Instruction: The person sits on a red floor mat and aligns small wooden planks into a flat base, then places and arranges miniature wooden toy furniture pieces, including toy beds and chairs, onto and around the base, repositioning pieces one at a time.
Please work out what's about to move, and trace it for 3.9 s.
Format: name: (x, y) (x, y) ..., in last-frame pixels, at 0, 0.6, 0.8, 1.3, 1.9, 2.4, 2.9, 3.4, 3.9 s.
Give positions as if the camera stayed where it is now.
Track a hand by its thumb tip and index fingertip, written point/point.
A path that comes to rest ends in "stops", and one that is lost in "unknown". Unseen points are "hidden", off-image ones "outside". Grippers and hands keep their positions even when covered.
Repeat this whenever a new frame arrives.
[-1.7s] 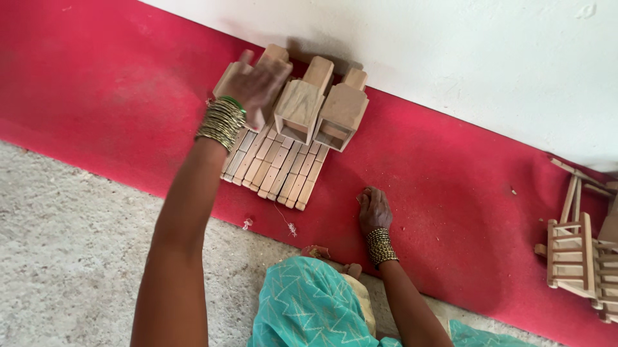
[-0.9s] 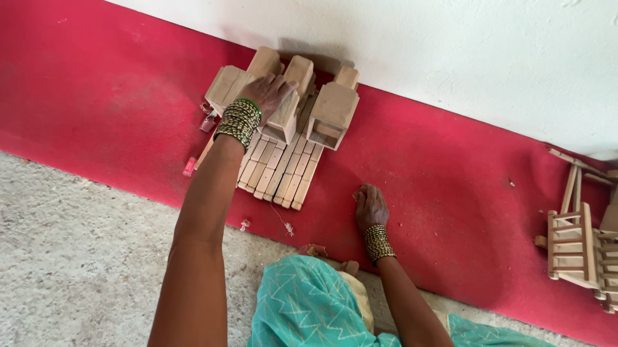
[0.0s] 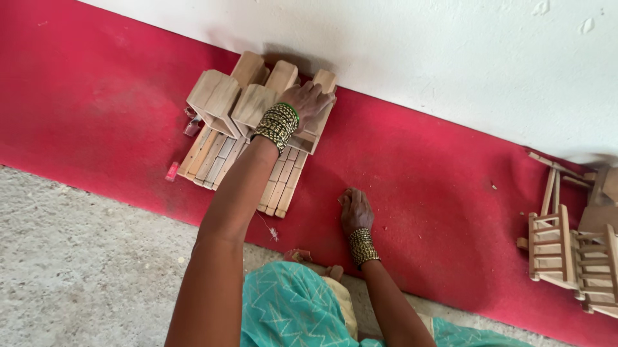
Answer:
pale wooden toy truck: (604, 198) (604, 198) (604, 198) (604, 198) (607, 209) outside (413, 180) (409, 177) (401, 175)
left hand: (298, 126)/(335, 91) (302, 113)/(332, 87) (305, 108)/(337, 74) (339, 205)/(338, 164) (332, 191)/(327, 154) (344, 189)/(342, 152) (364, 199)/(367, 159) (409, 223)/(422, 176) (416, 213)/(432, 157)
right hand: (346, 193)/(348, 188) (345, 192)/(347, 187) (342, 191)/(344, 187) (463, 197)/(456, 189) outside outside (445, 197)/(447, 189) (421, 224)/(424, 209) (443, 187)/(448, 167)

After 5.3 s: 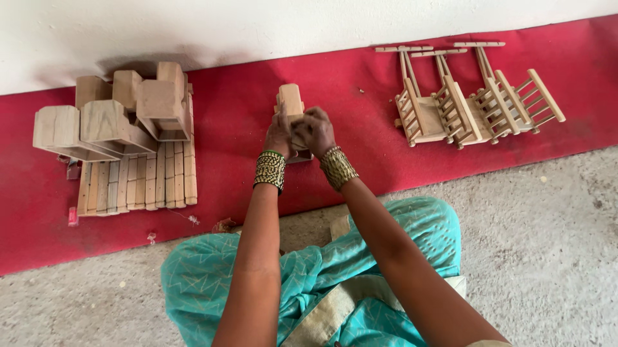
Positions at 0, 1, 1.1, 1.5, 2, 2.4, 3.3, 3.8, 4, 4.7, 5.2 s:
pale wooden toy truck: (293, 120) (290, 121) (289, 121) (288, 121) (292, 120) (291, 121) (291, 121) (265, 133) (249, 143) (250, 138) (247, 134)
left hand: (302, 147)/(283, 90) (302, 138)/(287, 86) (302, 139)/(287, 86) (307, 132)/(286, 87) (302, 134)/(286, 88) (301, 122)/(289, 85) (285, 121)/(287, 91) (261, 163)/(241, 135) (262, 179)/(232, 154) (270, 175)/(229, 146) (274, 172)/(233, 138)
right hand: (287, 122)/(287, 114) (299, 125)/(303, 110) (299, 126)/(302, 118) (298, 133)/(292, 122) (294, 144)/(295, 131) (302, 115)/(298, 110) (308, 125)/(308, 122) (265, 160)/(264, 158) (284, 154)/(271, 153) (252, 154)/(247, 152) (269, 137)/(260, 135)

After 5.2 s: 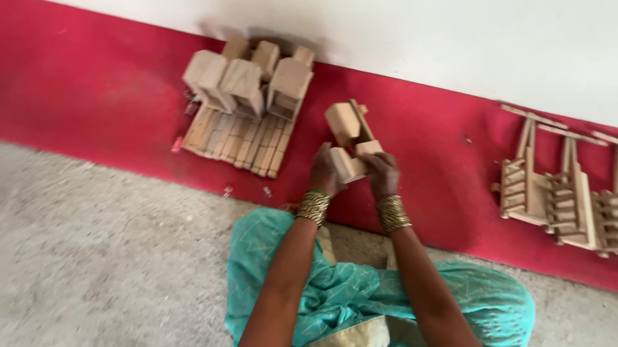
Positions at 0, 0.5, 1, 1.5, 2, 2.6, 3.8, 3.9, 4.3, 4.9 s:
pale wooden toy truck: (352, 141) (395, 146) (406, 149) (410, 163) (388, 158) (391, 168) (392, 170) (394, 163) (388, 149) (388, 159)
left hand: (351, 184)/(331, 138) (396, 157)/(404, 141) (415, 188)/(406, 133) (403, 146)/(395, 141) (391, 173)/(387, 165) (387, 204)/(387, 198) (392, 205)/(390, 197) (397, 195)/(396, 184) (367, 133)/(365, 158) (375, 162)/(372, 171)
right hand: (368, 151)/(361, 146) (447, 158)/(450, 152) (426, 155)/(421, 147) (419, 165)/(415, 156) (444, 154)/(444, 145) (379, 200)/(370, 188) (373, 187)/(368, 168) (380, 174)/(374, 161) (430, 116)/(424, 119) (421, 145)/(408, 141)

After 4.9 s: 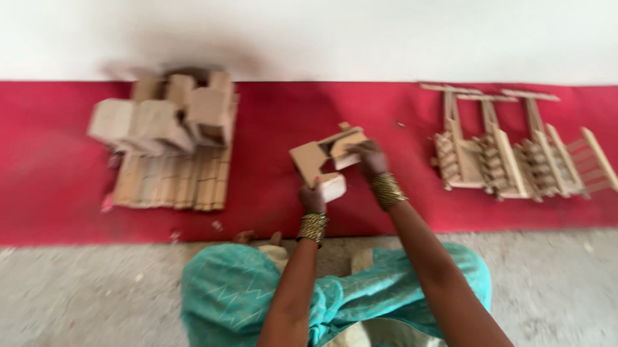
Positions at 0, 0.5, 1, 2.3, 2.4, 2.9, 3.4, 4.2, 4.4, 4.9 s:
pale wooden toy truck: (328, 161) (295, 152) (66, 204) (138, 168) (144, 164) (148, 169) stops
wooden toy cart with railings: (460, 161) (460, 161) (460, 161) (460, 161) (460, 161) (460, 161) (462, 157) (336, 170) (337, 170) (340, 172)
left hand: (319, 166)/(320, 174) (267, 125)/(272, 126) (26, 226)/(48, 208) (138, 167)/(148, 163) (148, 162)/(152, 162) (198, 166)/(200, 165) (232, 164)/(234, 157) (333, 181)/(312, 160) (339, 185)/(318, 160) (342, 195)/(315, 168)
right hand: (354, 140)/(341, 139) (372, 171)/(365, 169) (360, 177)/(358, 175) (364, 179)/(359, 177) (364, 180)/(358, 178) (422, 143)/(419, 146) (448, 152)/(455, 149) (341, 156)/(334, 147) (324, 184)/(323, 170) (315, 156)/(310, 150)

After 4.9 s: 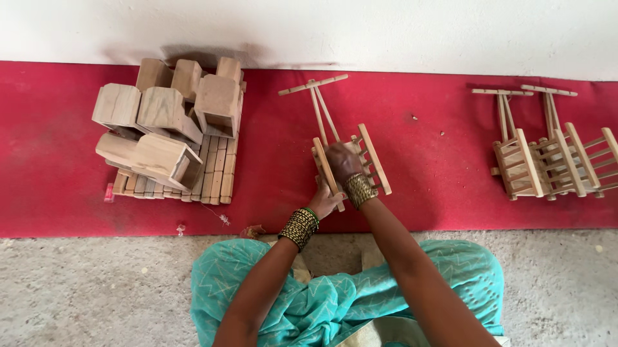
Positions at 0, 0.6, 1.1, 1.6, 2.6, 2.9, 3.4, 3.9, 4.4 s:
wooden toy cart with railings: (350, 166) (346, 166) (346, 167) (349, 169) (359, 182) (355, 182) (358, 182) (371, 176) (391, 145)
left hand: (350, 190)/(322, 160) (348, 187)/(320, 150) (333, 181)/(315, 154) (330, 184)/(315, 157) (341, 205)/(323, 172) (341, 206)/(325, 174) (342, 207)/(327, 176) (348, 192)/(325, 158) (381, 137)/(385, 123)
right hand: (324, 148)/(319, 141) (362, 170)/(354, 171) (380, 178)/(374, 175) (362, 123)/(360, 129) (377, 70)/(367, 76) (347, 81)/(341, 86) (378, 58)/(369, 65) (393, 94)/(396, 87) (380, 116)/(371, 98)

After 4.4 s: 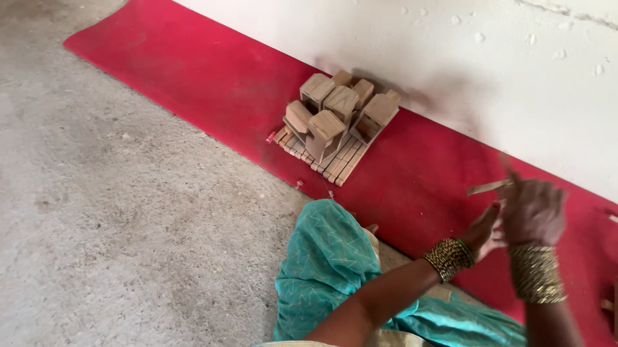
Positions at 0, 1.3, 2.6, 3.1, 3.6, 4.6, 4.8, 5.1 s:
wooden toy cart with railings: (506, 217) (491, 215) (436, 174) (442, 190) (413, 207) (378, 182) (378, 179) (379, 176)
left hand: (501, 203)/(507, 198) (463, 212)/(475, 216) (377, 189)/(394, 173) (384, 183)/(389, 184) (406, 147)/(397, 113) (365, 175)/(355, 175) (362, 171)/(357, 172) (362, 167)/(358, 164)
right hand: (508, 187)/(508, 169) (501, 209)/(500, 209) (510, 238)/(511, 239) (435, 217)/(451, 212) (429, 196)/(426, 198) (548, 225)/(542, 225) outside outside

